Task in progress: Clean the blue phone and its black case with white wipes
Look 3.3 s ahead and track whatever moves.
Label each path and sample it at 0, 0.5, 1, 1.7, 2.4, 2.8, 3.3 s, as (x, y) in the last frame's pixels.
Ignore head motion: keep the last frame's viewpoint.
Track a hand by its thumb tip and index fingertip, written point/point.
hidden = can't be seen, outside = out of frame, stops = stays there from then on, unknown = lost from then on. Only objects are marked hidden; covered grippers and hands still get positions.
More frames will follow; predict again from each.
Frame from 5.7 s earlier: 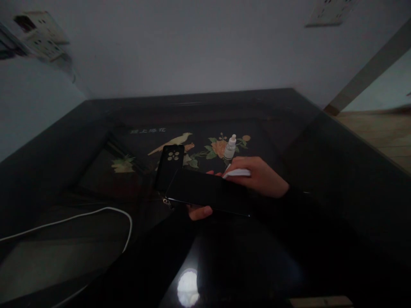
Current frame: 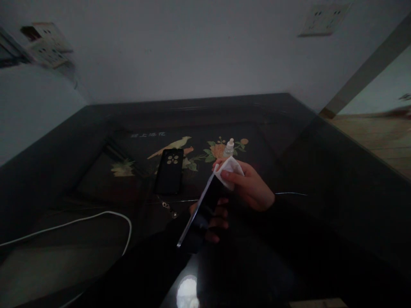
blue smartphone: (203, 210) (208, 206) (216, 211) (216, 211) (222, 223) (223, 226) (219, 219)
white wipe: (229, 170) (232, 168) (239, 156) (229, 165) (223, 173) (223, 173) (236, 158)
left hand: (209, 197)/(230, 201) (192, 186)/(220, 185) (200, 189)/(231, 193) (202, 191)/(232, 194) (209, 198)/(242, 205) (211, 201)/(244, 204) (207, 196)/(239, 202)
right hand: (221, 173)/(217, 168) (225, 167)/(220, 163) (241, 148)/(236, 147) (227, 166)/(224, 172) (225, 175)/(224, 181) (224, 172)/(216, 184) (230, 162)/(228, 162)

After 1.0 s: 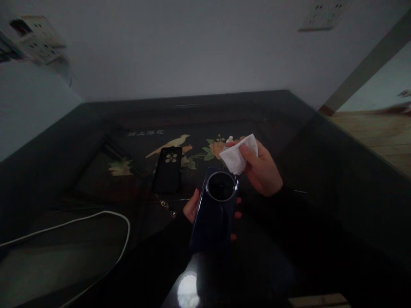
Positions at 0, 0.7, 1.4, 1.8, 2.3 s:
blue smartphone: (215, 210) (216, 210) (222, 222) (223, 225) (219, 217)
white wipe: (238, 154) (228, 162) (222, 171) (222, 171) (236, 155)
left hand: (199, 188)/(231, 191) (201, 189)/(231, 192) (208, 197)/(241, 204) (210, 200)/(244, 203) (206, 195)/(239, 200)
right hand: (241, 145)/(236, 144) (226, 164)/(223, 170) (225, 173)/(223, 179) (224, 170)/(215, 182) (230, 160)/(227, 160)

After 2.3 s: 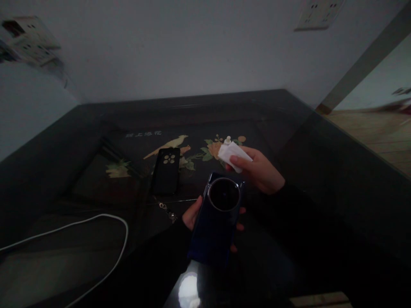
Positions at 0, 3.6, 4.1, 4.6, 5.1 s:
blue smartphone: (217, 218) (208, 201) (205, 206) (205, 202) hidden
white wipe: (234, 155) (197, 234) (214, 202) (218, 199) (219, 191)
left hand: (204, 195)/(237, 200) (190, 182)/(203, 181) (185, 185)/(204, 181) (188, 184)/(207, 179) unknown
right hand: (227, 160)/(225, 160) (202, 230)/(198, 229) (216, 211)/(210, 210) (216, 211)/(211, 209) (220, 200)/(214, 198)

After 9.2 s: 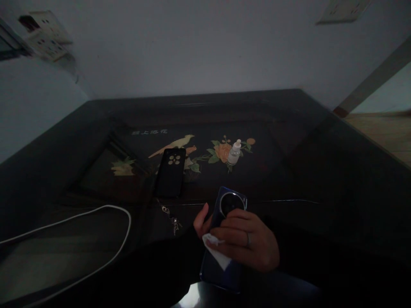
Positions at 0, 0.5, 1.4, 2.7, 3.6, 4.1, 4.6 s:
blue smartphone: (224, 236) (217, 219) (211, 209) stops
white wipe: (217, 252) (220, 240) (227, 208) (203, 267) (213, 250) (217, 243) (225, 207)
left hand: (208, 203)/(228, 211) (201, 199)/(215, 194) (200, 189)/(219, 189) (196, 189)/(219, 191) (197, 193)/(208, 190) (194, 188)/(213, 187) (195, 188)/(216, 186)
right hand: (217, 262)/(208, 260) (223, 242)/(214, 239) (228, 216)/(220, 213) (203, 252)/(195, 249) (215, 236)/(206, 234) (218, 237)/(210, 234) (225, 212)/(216, 207)

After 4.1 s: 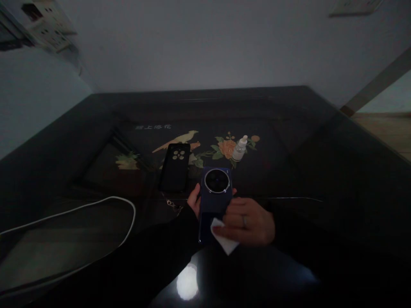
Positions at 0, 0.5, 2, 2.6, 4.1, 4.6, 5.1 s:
blue smartphone: (215, 205) (218, 205) (219, 206) (223, 217) (224, 204) (222, 202) (220, 199)
white wipe: (224, 237) (232, 203) (237, 175) (214, 192) (219, 227) (218, 261) (220, 233)
left hand: (200, 183)/(218, 183) (201, 183)/(222, 182) (206, 186)/(228, 185) (215, 198)/(212, 188) (208, 187)/(221, 187) unknown
right hand: (225, 231)/(217, 228) (232, 208)/(222, 202) (235, 180)/(229, 177) (216, 195)/(210, 193) (224, 226)/(208, 221) (223, 249)/(210, 248) (223, 239)/(207, 230)

